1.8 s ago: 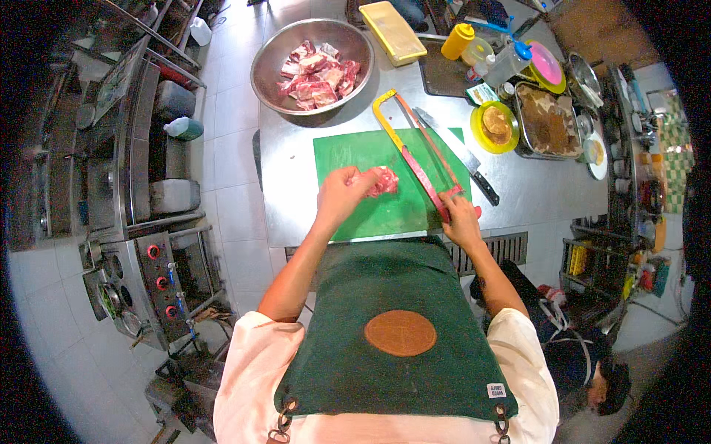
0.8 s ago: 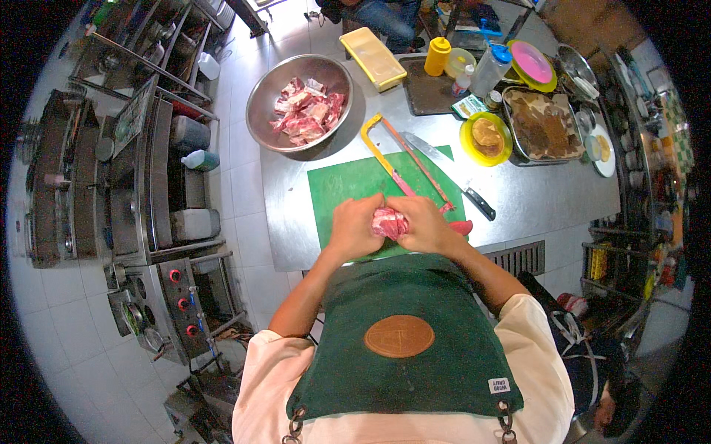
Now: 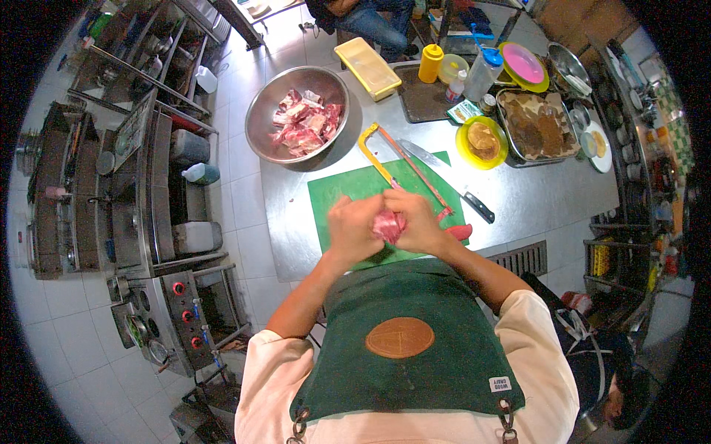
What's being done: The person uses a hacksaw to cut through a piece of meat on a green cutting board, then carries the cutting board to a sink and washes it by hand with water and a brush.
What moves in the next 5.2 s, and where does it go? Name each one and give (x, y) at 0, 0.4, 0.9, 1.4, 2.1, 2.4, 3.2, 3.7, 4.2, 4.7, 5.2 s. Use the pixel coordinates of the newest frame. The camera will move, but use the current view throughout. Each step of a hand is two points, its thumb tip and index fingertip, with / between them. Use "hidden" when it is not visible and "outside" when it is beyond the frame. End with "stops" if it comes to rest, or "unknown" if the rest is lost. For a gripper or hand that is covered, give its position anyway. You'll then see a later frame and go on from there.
red and yellow hacksaw: (408, 180) (408, 180) (408, 180) (408, 180) (408, 180) (408, 180) (408, 180) (408, 180) (408, 180) (394, 198) (387, 210)
black-handled chef's knife: (449, 178) (449, 178) (449, 178) (449, 178) (444, 172) (446, 177) (418, 186) (409, 193) (419, 197) (406, 215) (397, 224)
green cutting board: (384, 209) (384, 209) (384, 209) (384, 209) (384, 209) (384, 209) (384, 209) (384, 209) (390, 210) (384, 232) (385, 243)
piece of raw meat: (382, 225) (373, 214) (259, 212) (295, 167) hidden hidden hidden hidden hidden hidden hidden
piece of raw meat: (396, 226) (392, 216) (475, 179) (374, 167) hidden hidden hidden hidden hidden hidden hidden
left hand: (389, 222)/(377, 214) (383, 219)/(372, 209) (277, 213)/(273, 213) (307, 171)/(306, 169) (306, 221)/(302, 216) (331, 226)/(329, 222) (324, 243)/(315, 242) (335, 235)/(326, 238) (332, 238)/(326, 239) (330, 268)/(327, 272) (323, 276)/(323, 278)
right hand: (381, 226)/(386, 216) (391, 223)/(391, 208) (459, 194)/(464, 189) (362, 156)/(367, 154) (467, 207)/(468, 196) (482, 215)/(483, 202) (458, 222)/(460, 211) (442, 223)/(445, 212) (452, 187)/(466, 172) (440, 192)/(446, 181) (429, 196)/(449, 195)

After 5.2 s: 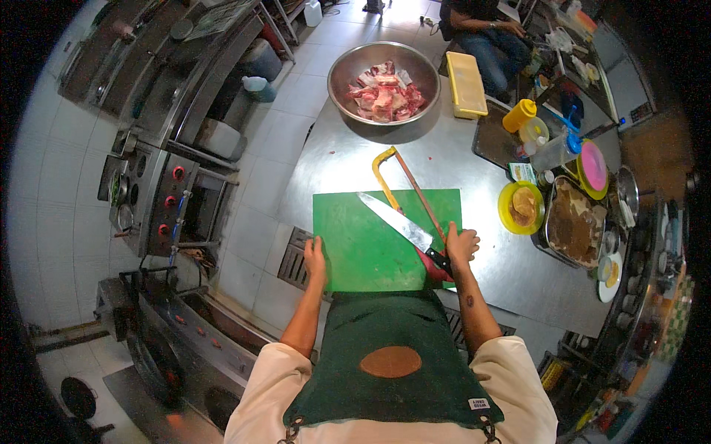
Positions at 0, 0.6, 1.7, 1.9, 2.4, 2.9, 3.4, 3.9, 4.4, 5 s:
red and yellow hacksaw: (410, 212) (393, 223) (192, 147) (187, 115) (179, 62) (195, 47) (195, 50) (203, 46) (191, 44) (191, 44)
black-handled chef's knife: (408, 231) (395, 238) (209, 161) (201, 127) (188, 70) (203, 52) (203, 53) (212, 45) (198, 44) (198, 44)
green cutting board: (388, 241) (375, 247) (215, 181) (205, 150) (193, 93) (206, 72) (210, 73) (221, 69) (206, 67) (208, 64)
left hand: (316, 237)/(315, 239) (302, 257)/(300, 258) (171, 205)/(176, 210) (166, 182)/(171, 187) (156, 123)/(162, 126) (174, 102)/(180, 104) (181, 99)/(183, 100) (192, 99)/(194, 102) (179, 95)/(179, 98) (168, 114)/(167, 116)
right hand: (451, 224)/(467, 234) (435, 228)/(443, 229) (226, 142)/(234, 141) (213, 109)/(225, 110) (203, 53)/(216, 53) (216, 38)/(226, 35) (225, 43)/(230, 37) (225, 32)/(228, 33) (180, 51)/(180, 56) (174, 58)/(173, 66)

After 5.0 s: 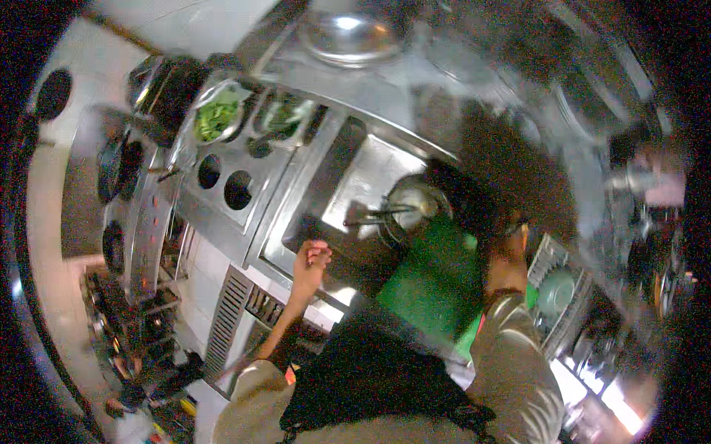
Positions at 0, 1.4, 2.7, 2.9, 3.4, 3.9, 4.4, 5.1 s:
black-handled chef's knife: (491, 303) (491, 303) (491, 303) (491, 303) (491, 303) (491, 303) (489, 287) (476, 284)
grey-green scouring pad: hidden hidden (310, 97) (283, 103) (280, 93) (293, 170) (471, 293) (461, 321)
left hand: (325, 251)/(323, 245) (496, 243)/(508, 246) (305, 99)/(297, 99) (286, 109)/(282, 112) (268, 73)/(259, 79) (267, 155)/(271, 143) (475, 298)/(479, 290) (464, 311)/(466, 308)
right hand: (513, 208)/(496, 201) (513, 245)/(511, 232) (525, 241)/(504, 236) (516, 256)/(499, 255) (506, 266)/(497, 264) (458, 284)/(445, 276) (493, 313)/(490, 301) (454, 329)/(465, 317)

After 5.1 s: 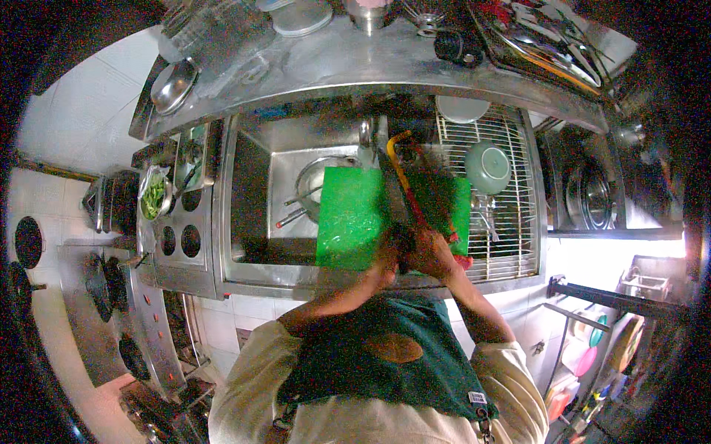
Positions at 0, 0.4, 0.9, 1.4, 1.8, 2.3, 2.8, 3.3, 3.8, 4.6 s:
black-handled chef's knife: (398, 205) (329, 213) (326, 231) (331, 223) (340, 222) (329, 226) (351, 221) (349, 236) (351, 222) (408, 163)
grey-green scouring pad: (405, 244) (351, 213) (323, 229) (322, 240) (326, 237) (421, 167) (366, 190) (379, 184) (410, 179) (408, 215)
left hand: (399, 233)/(404, 231) (323, 257)/(323, 259) (316, 275)/(314, 275) (315, 277)/(315, 278) (319, 277)/(317, 278) (311, 277)/(308, 268) (351, 265)/(343, 250) (337, 289)/(333, 267) (332, 270)/(328, 274) (394, 202)/(394, 213)
right hand: (401, 254)/(405, 239) (336, 218)/(338, 199) (308, 227)/(313, 222) (312, 246)/(312, 241) (312, 244)/(315, 237) (417, 174)/(418, 173) (346, 193)/(357, 183) (368, 176)/(385, 166) (417, 172)/(398, 170) (396, 213)/(392, 210)

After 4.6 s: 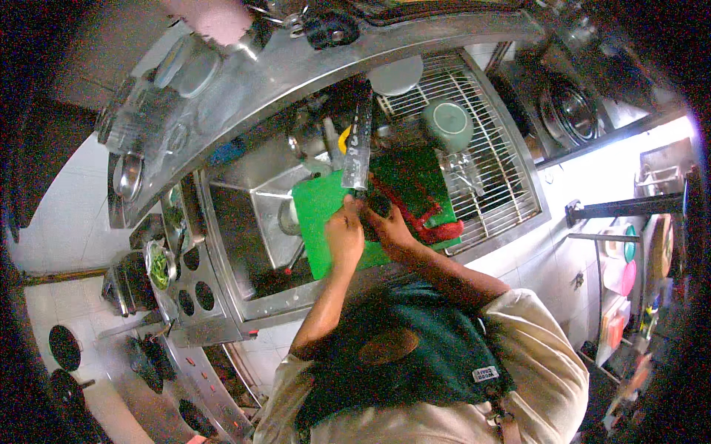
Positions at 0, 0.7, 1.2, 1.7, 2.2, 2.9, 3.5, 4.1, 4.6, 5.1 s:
red and yellow hacksaw: (391, 186) (391, 186) (391, 185) (387, 186) (359, 206) (249, 293) (237, 301) (231, 262) (240, 257) (224, 260)
black-handled chef's knife: (358, 155) (439, 134) (491, 158) (493, 163) (487, 181) stops
grey-green scouring pad: (377, 204) (456, 186) (509, 192) (506, 197) (501, 170) (186, 240) (192, 233) (270, 262) (260, 245) (248, 254)
left hand: (353, 198)/(360, 208) (425, 202)/(422, 196) (402, 206)/(383, 207) (393, 204)/(387, 203) (360, 246)/(358, 223) (282, 337)/(265, 306) (270, 344)/(259, 317) (262, 297)/(247, 284) (263, 292)/(262, 286) (247, 290)/(246, 289)
right hand: (364, 207)/(360, 205) (446, 194)/(446, 180) (506, 209)/(517, 180) (497, 208)/(511, 180) (485, 175)/(499, 156) (194, 244)/(179, 242) (197, 231)/(189, 228) (265, 271)/(269, 262) (252, 257)/(256, 253) (235, 257)/(238, 248)

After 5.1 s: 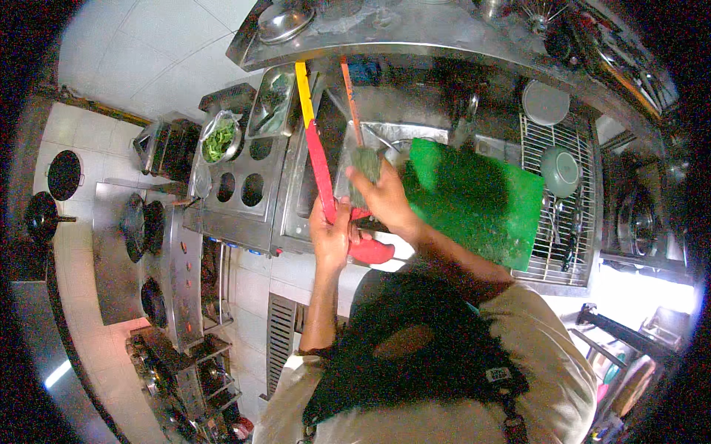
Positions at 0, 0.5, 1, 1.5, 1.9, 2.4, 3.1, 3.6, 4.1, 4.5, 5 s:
red and yellow hacksaw: (339, 155) (351, 177) (370, 197) (383, 203) (360, 215) (364, 190) (364, 181) (361, 186) (371, 209) (363, 199) (349, 179)
grey-green scouring pad: (366, 164) (384, 162) (407, 136) (432, 134) (439, 140) (386, 166) (400, 193) (393, 185) (425, 147) (400, 168) (409, 204)
left hand: (349, 198)/(344, 197) (347, 219)/(344, 220) (356, 248)/(349, 255) (359, 255)/(358, 247) (340, 261)/(339, 253) (356, 238)/(352, 237) (356, 239)/(346, 241) (358, 238)/(346, 240) (350, 261)/(338, 262) (351, 250)/(340, 252) (345, 218)/(342, 221)
right hand: (353, 159)/(356, 154) (374, 162)/(384, 158) (396, 131)/(400, 132) (414, 134)/(417, 134) (432, 126)/(433, 130) (381, 166)/(394, 166) (405, 172)/(388, 176) (379, 160)/(376, 178) (416, 132)/(410, 127) (391, 150)/(387, 153) (398, 208)/(397, 211)

